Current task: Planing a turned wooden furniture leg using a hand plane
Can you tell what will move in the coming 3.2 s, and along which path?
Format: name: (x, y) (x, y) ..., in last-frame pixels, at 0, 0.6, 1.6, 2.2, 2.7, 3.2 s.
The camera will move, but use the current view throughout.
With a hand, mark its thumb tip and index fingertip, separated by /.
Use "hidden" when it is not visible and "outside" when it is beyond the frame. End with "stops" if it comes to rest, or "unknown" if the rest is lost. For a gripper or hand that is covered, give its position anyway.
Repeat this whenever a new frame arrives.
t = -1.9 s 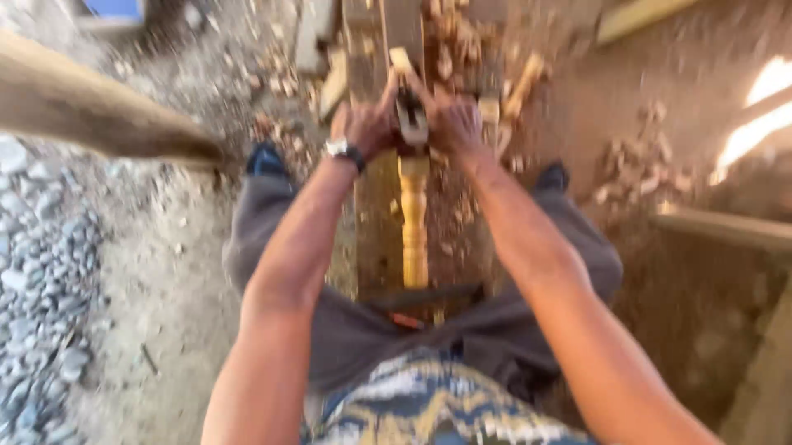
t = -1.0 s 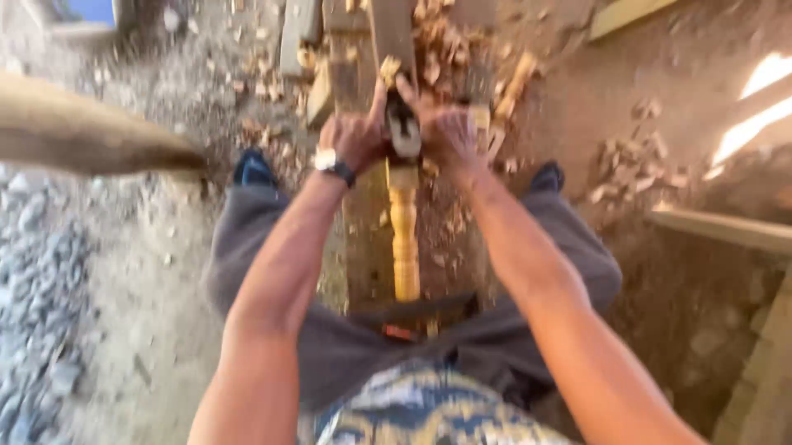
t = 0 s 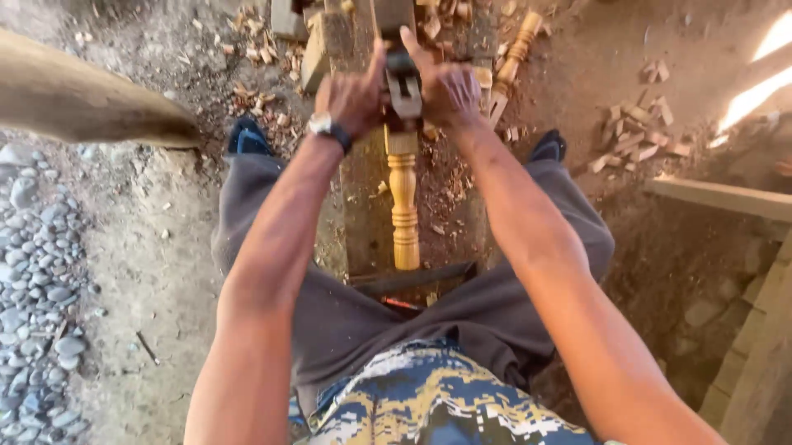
long wooden hand plane: (395, 22) (475, 137) (471, 145) stops
turned yellow wooden leg: (400, 138) (395, 128) (391, 221) (389, 259) (374, 259) (358, 201)
dark metal try square: (418, 277) (418, 277) (430, 296) (506, 185) (461, 175) (428, 168)
left hand: (392, 97)/(381, 46) (405, 272)/(376, 252) (356, 359)/(327, 335) (397, 375)/(362, 378) (410, 358)/(362, 354) (344, 311)/(312, 303)
right hand: (402, 75)/(417, 32) (463, 225)/(491, 178) (480, 308)/(478, 294) (535, 216)/(538, 200) unknown

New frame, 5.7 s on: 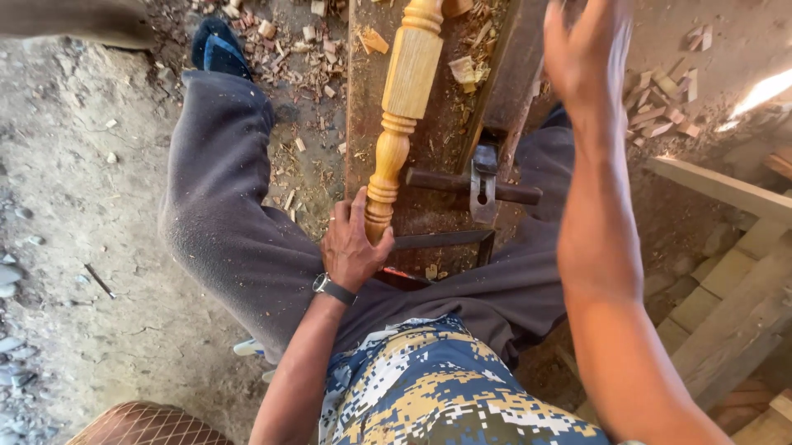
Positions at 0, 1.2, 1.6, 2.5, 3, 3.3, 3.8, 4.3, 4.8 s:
long wooden hand plane: (505, 99) (415, 71) (420, 73) (416, 113) (436, 1) (417, 44) (421, 71) (509, 59) (494, 142)
turned yellow wooden leg: (412, 72) (422, 159) (422, 159) (422, 159) (422, 159) (422, 159) (422, 159) (422, 159) (421, 212)
left hand: (387, 229)/(361, 186) (424, 225)/(396, 134) (409, 160)/(406, 118) (405, 203)/(408, 166) (423, 79)/(420, 16) (398, 147)/(397, 101) (414, 156)/(404, 87) (430, 248)/(393, 210) (387, 316)/(360, 282)
right hand: (554, 49)/(556, 19) (400, 209)/(444, 137) (430, 137)/(459, 104) (427, 188)/(455, 149) (428, 63)/(478, 8) (420, 123)/(456, 80) (417, 121)/(454, 76) (462, 177)/(511, 123) (462, 235)/(487, 196)

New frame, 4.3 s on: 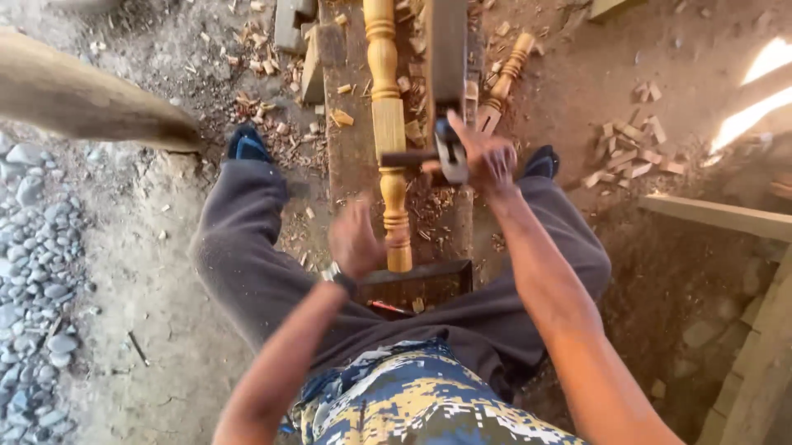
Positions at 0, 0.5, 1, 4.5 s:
long wooden hand plane: (447, 84) (456, 152) (447, 142) (447, 142)
turned yellow wooden leg: (389, 126) (378, 162) (382, 177) (349, 155)
left hand: (407, 226)/(369, 192) (381, 306)/(354, 275) (362, 331)/(333, 315) (321, 282)/(309, 261)
right hand: (425, 165)/(448, 112) (441, 225)/(452, 183) (465, 270)/(472, 241) unknown

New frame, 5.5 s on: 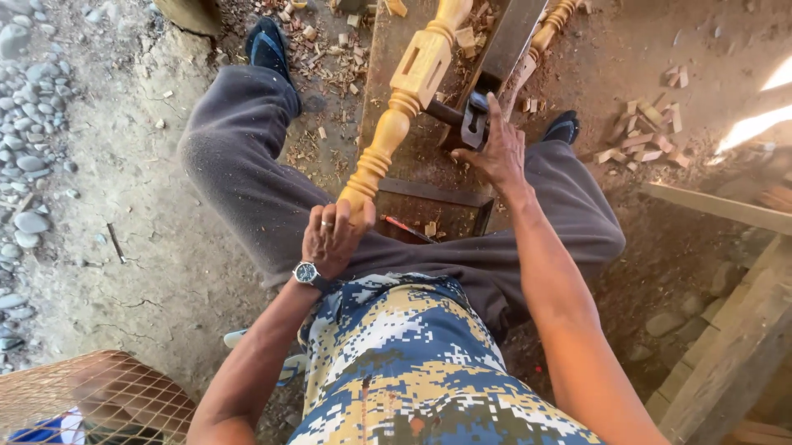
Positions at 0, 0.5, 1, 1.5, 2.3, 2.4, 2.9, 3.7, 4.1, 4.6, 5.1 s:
long wooden hand plane: (497, 62) (560, 131) (526, 105) (453, 40) (464, 4) (460, 19) outside outside (454, 41) outside (571, 91)
turned yellow wooden leg: (421, 68) (449, 53) (445, 44) (442, 107) (442, 107) (442, 107) (442, 107) (442, 107) (442, 107) (442, 107) (442, 58)
left hand: (345, 211)/(369, 198) (430, 210)/(415, 181) (434, 195)/(414, 169) (435, 139)/(423, 56) (430, 39)/(425, 3) (429, 42)/(419, 14) (430, 68)/(425, 11) (434, 37)/outside (421, 112)/(422, 59) (435, 11)/outside (437, 194)/(409, 163)
right hand: (452, 155)/(488, 93) (489, 223)/(530, 172) (468, 199)/(507, 141) (422, 120)/(462, 61) (428, 39)/outside (432, 36)/(474, 20) (447, 34)/outside (449, 29)/outside (426, 102)/(468, 53) outside (500, 183)/(544, 136)

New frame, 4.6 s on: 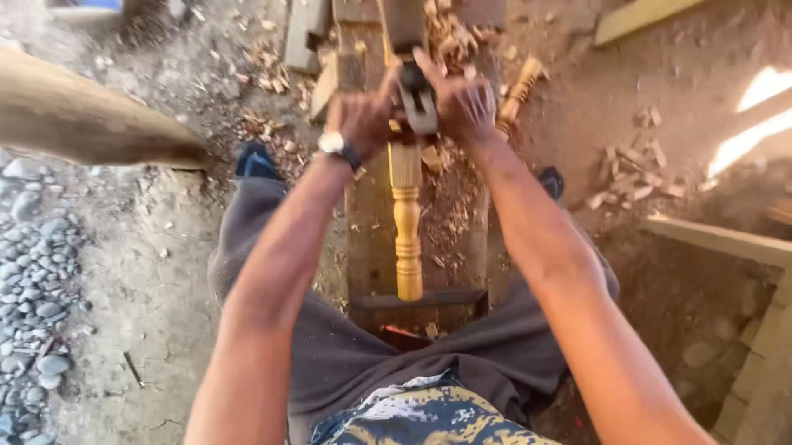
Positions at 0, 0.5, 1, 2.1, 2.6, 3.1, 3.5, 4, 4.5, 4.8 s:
long wooden hand plane: (406, 37) (523, 171) (527, 211) (464, 377) (464, 377) (464, 377) (464, 377) (585, 277) (596, 401) (491, 265)
turned yellow wooden leg: (405, 163) (408, 130) (397, 198) (407, 217) (405, 247) (408, 209) (396, 162) (405, 148) (412, 130) (405, 140)
dark metal try square: (421, 299) (421, 299) (421, 299) (479, 235) (470, 251) (466, 259) (464, 263) (416, 265) stops
left hand: (393, 98)/(391, 51) (429, 257)/(397, 231) (398, 338)/(401, 314) (418, 376)/(412, 345) (421, 373)/(410, 343) (413, 343)/(398, 316) (384, 291)/(362, 261) (406, 262)/(378, 228) (431, 242)/(403, 214) (379, 236)/(367, 199)
right hand: (415, 67)/(422, 35) (486, 239)/(519, 190) (485, 238)/(501, 209) (518, 226)/(511, 215) unknown

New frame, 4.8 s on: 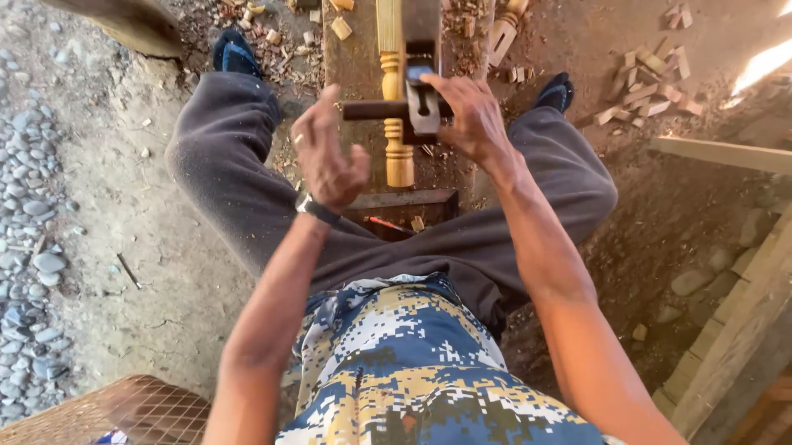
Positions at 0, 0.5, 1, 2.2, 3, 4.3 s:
long wooden hand plane: (420, 31) outside outside (505, 197) (446, 244) outside
turned yellow wooden leg: (389, 31) (389, 31) (389, 31) (411, 68) (392, 63) (400, 65)
left hand: (354, 143)/(334, 91) (392, 102)/(386, 50) (397, 37)/outside (417, 183)/(387, 155) (414, 170)/(380, 148) (400, 47)/outside
right hand: (416, 126)/(427, 77) (417, 76)/(430, 37) (400, 6)/outside (563, 242)/(581, 217) (505, 255)/(542, 203) (406, 16)/outside

